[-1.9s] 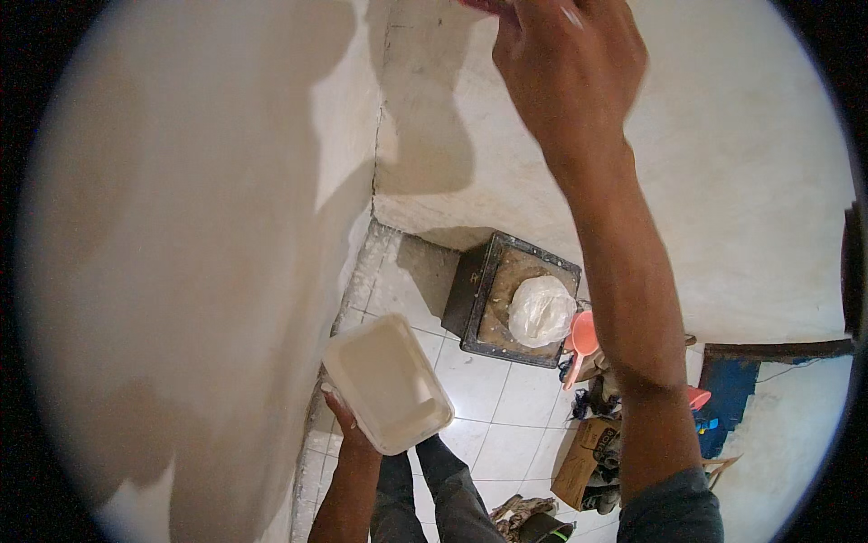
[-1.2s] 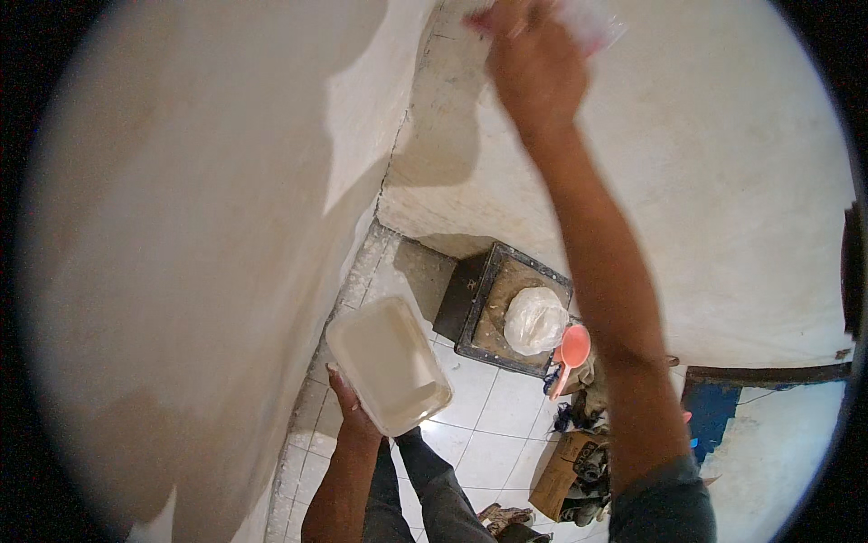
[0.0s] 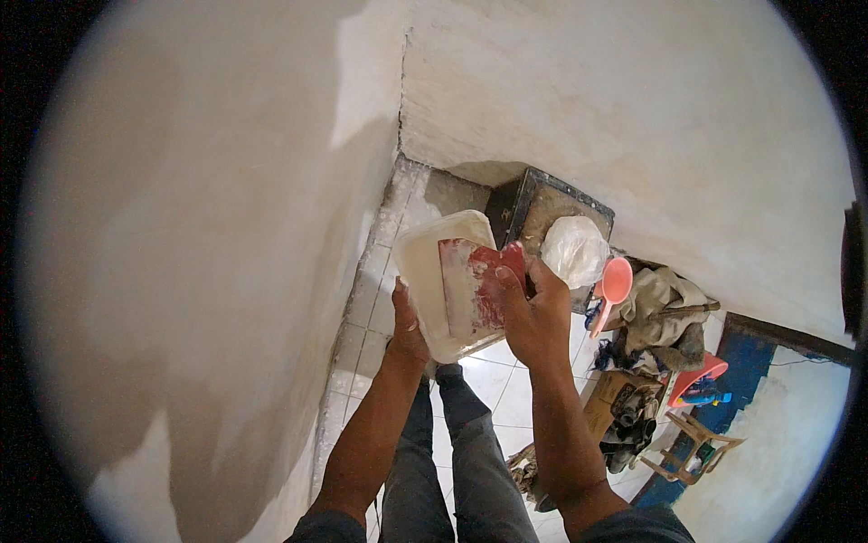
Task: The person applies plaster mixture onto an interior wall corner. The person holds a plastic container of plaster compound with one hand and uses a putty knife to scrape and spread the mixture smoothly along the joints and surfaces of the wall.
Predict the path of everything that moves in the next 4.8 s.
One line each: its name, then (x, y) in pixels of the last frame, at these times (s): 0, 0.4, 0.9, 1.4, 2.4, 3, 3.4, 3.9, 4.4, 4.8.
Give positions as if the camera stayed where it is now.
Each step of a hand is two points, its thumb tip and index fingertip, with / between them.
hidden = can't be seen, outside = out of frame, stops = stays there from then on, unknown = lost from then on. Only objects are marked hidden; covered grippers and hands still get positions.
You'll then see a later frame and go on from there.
white plastic plaster container: (437, 285) (458, 282) (445, 275) (418, 289) (399, 314) (402, 317) (406, 322) (405, 322) (410, 321) (424, 299)
red putty knife: (477, 285) (469, 274) (491, 264) (470, 133) (454, 117) (484, 68) outside outside (500, 59) (542, 148)
left hand: (394, 278)/(446, 249) (410, 270)/(456, 252) (389, 258)/(447, 232) (352, 284)/(397, 253) (335, 318)/(378, 282) (335, 323)/(379, 285) (340, 328)/(386, 289) (337, 326)/(388, 288) (339, 327)/(386, 287) (346, 303)/(400, 259)
right hand: (505, 270)/(503, 268) (492, 266)/(495, 264) (530, 246)/(514, 248) (484, 150)/(480, 141) (472, 131)/(467, 127) (510, 93)/(501, 84) (533, 1)/(527, 0) outside (470, 85)/(471, 66) (569, 175)/(568, 157)

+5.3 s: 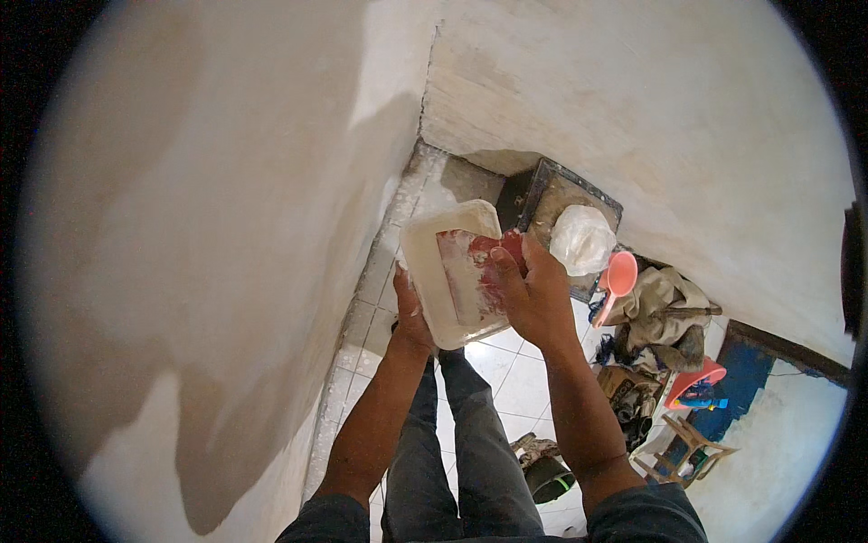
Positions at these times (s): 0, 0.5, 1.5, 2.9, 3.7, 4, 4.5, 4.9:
white plastic plaster container: (453, 274) (462, 275) (468, 275) (421, 272) (433, 272) (436, 275) stops
red putty knife: (476, 274) (473, 276) (486, 265) (494, 159) (508, 123) (500, 152) (590, 109) (511, 141)
left hand: (392, 263)/(453, 240) (405, 259)/(460, 237) (410, 258)/(460, 235) (360, 264)/(400, 233) (371, 268)/(408, 244) (377, 269)/(413, 248) unknown
right hand: (502, 248)/(506, 252) (499, 256)/(502, 255) (506, 253)/(513, 255) (514, 170)/(511, 163) (521, 135)/(519, 129) (515, 155)/(512, 148) (606, 136)/(597, 128) (526, 140)/(518, 135)

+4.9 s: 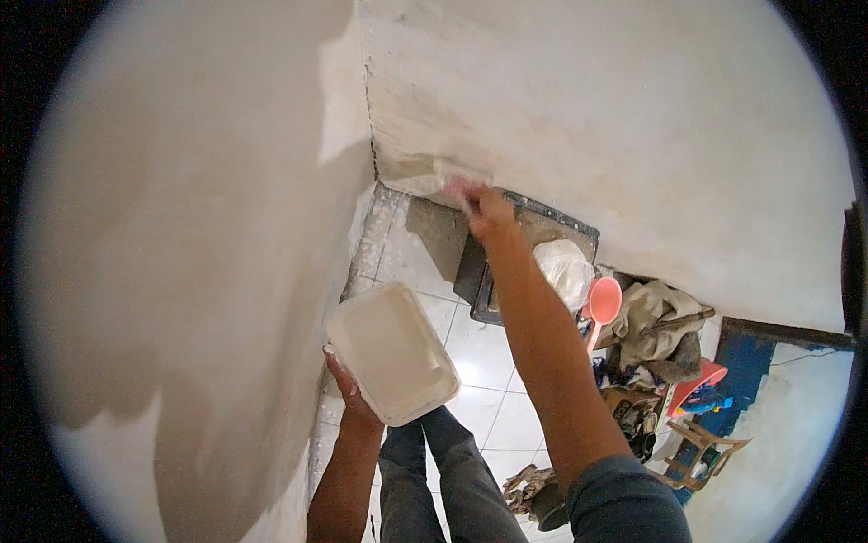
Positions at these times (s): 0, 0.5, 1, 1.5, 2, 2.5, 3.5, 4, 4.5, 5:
white plastic plaster container: (392, 353) (388, 365) (389, 349) (391, 330) (411, 335) (427, 327) (392, 300) (377, 323) (366, 342) (364, 343)
red putty knife: (462, 182) (456, 235) (503, 107) (432, 337) (436, 326) (433, 325) (460, 218) (395, 187) (395, 143) (385, 132)
right hand: (478, 179)/(469, 174) (475, 241)/(466, 232) (528, 110)/(515, 101) (461, 321)/(457, 323) (456, 309)/(464, 316) (450, 317)/(453, 312) (491, 216)/(475, 210) (405, 201)/(405, 195) (412, 144)/(409, 141) (405, 141)/(404, 136)

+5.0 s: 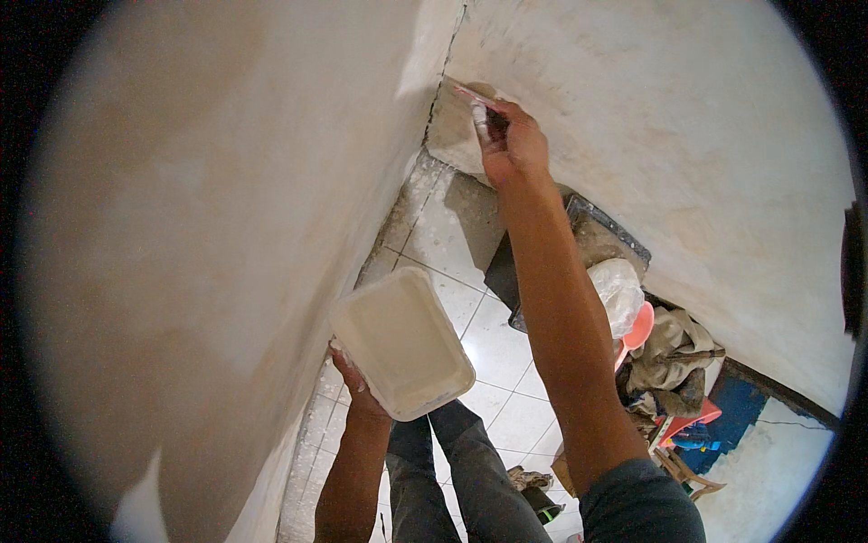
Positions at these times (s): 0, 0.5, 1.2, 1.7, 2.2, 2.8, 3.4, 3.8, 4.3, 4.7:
white plastic plaster container: (403, 343) hidden hidden (411, 355) (413, 357) (409, 361) (442, 353) (466, 347) (479, 350) (460, 336)
red putty knife: (473, 95) (500, 88) (539, 101) (462, 99) (465, 89) (514, 79) (579, 321) (496, 361) (514, 348) (541, 294)
right hand: (497, 112)/(495, 105) (526, 112)/(521, 108) (554, 117)/(543, 106) (479, 120)/(478, 112) (487, 105)/(484, 97) (557, 102)/(548, 96) (602, 359)/(604, 332) (529, 349)/(527, 349) (552, 337)/(531, 331) (587, 298)/(565, 284)

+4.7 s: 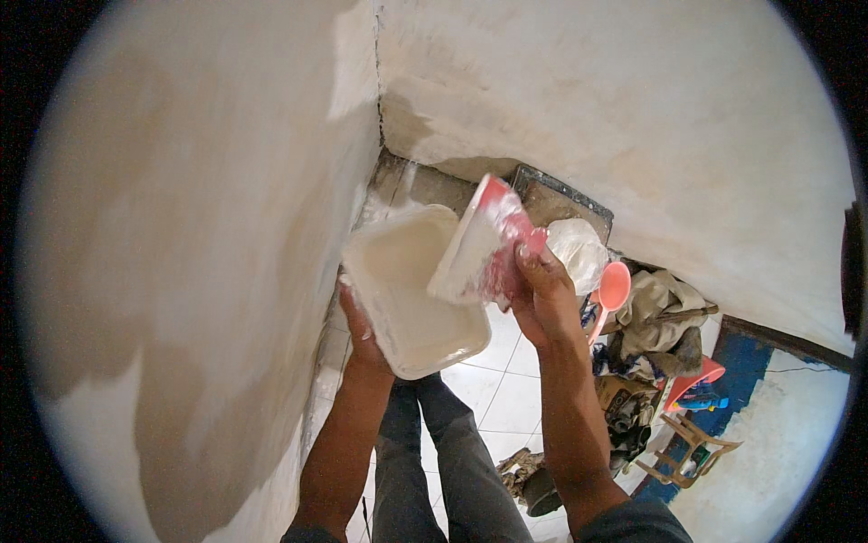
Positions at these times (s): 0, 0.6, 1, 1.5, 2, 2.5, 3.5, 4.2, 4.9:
white plastic plaster container: (414, 291) (376, 299) (388, 302) (389, 315) (400, 339) (385, 353) (405, 354) (388, 341) (416, 326)
red putty knife: (486, 247) (486, 119) (517, 118) (561, 147) (541, 180) (432, 97) (575, 162) (555, 177) (465, 320)
left hand: (334, 275)/(383, 235) (301, 297)/(344, 260) (308, 304)/(351, 264) (311, 313)/(362, 271) (321, 334)/(376, 296) (312, 357)/(364, 313) (333, 351)/(379, 315) (317, 339)/(370, 303) (356, 313)/(417, 284)
right hand: (528, 244)/(509, 237) (501, 130)/(500, 125) (532, 128)/(530, 122) (578, 146)/(576, 144) (557, 181)/(554, 163) (429, 148)/(415, 136) (573, 191)/(563, 168) (556, 224)/(552, 210) (487, 325)/(492, 326)

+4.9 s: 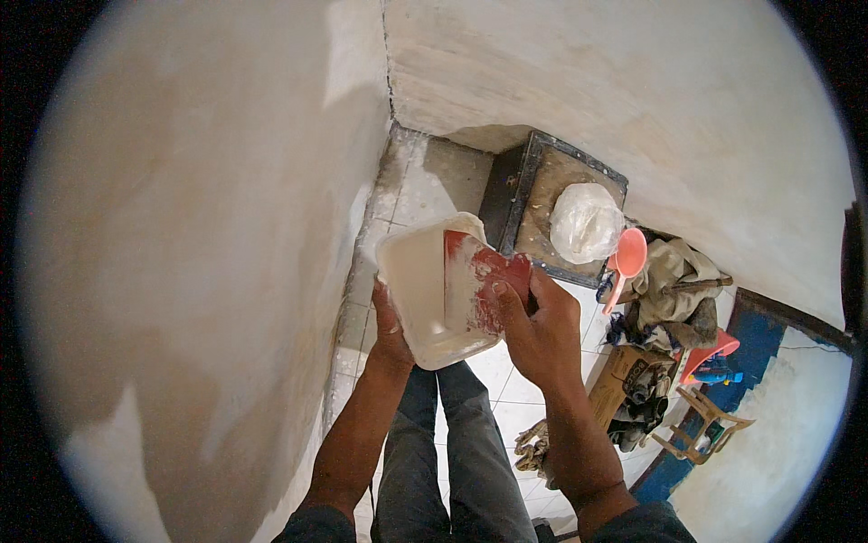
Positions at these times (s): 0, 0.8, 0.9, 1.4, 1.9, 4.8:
white plastic plaster container: (434, 291) (452, 283) (453, 283) (428, 273) (403, 290) (407, 318)
red putty knife: (481, 281) (460, 283) (465, 283) (489, 192) (440, 70) (462, 98)
left hand: (373, 279)/(433, 249) (397, 260)/(452, 243) (396, 261)/(453, 241) (351, 261)/(406, 226) (329, 291)/(370, 255) (339, 314)/(389, 279)
right hand: (503, 286)/(509, 287) (483, 285)/(487, 280) (490, 279)/(487, 273) (523, 203)/(505, 195) (451, 73)/(449, 69) (475, 104)/(473, 101)

